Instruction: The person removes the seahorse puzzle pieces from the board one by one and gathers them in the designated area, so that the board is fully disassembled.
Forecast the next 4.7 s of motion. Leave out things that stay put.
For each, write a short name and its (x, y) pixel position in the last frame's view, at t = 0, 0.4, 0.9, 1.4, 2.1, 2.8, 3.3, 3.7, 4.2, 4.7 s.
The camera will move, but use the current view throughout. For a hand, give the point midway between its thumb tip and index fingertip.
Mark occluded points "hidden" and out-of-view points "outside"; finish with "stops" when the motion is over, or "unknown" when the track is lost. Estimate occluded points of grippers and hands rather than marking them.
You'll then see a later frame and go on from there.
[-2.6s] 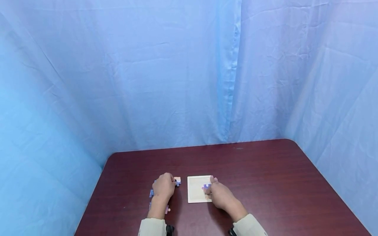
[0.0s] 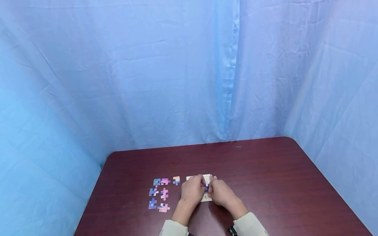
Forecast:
blue and purple edge puzzle piece: (206, 187) (204, 184) (193, 192) (179, 194) stops
left hand: (207, 186) (204, 184) (195, 188) (180, 190) (178, 189) (189, 189) (208, 193) stops

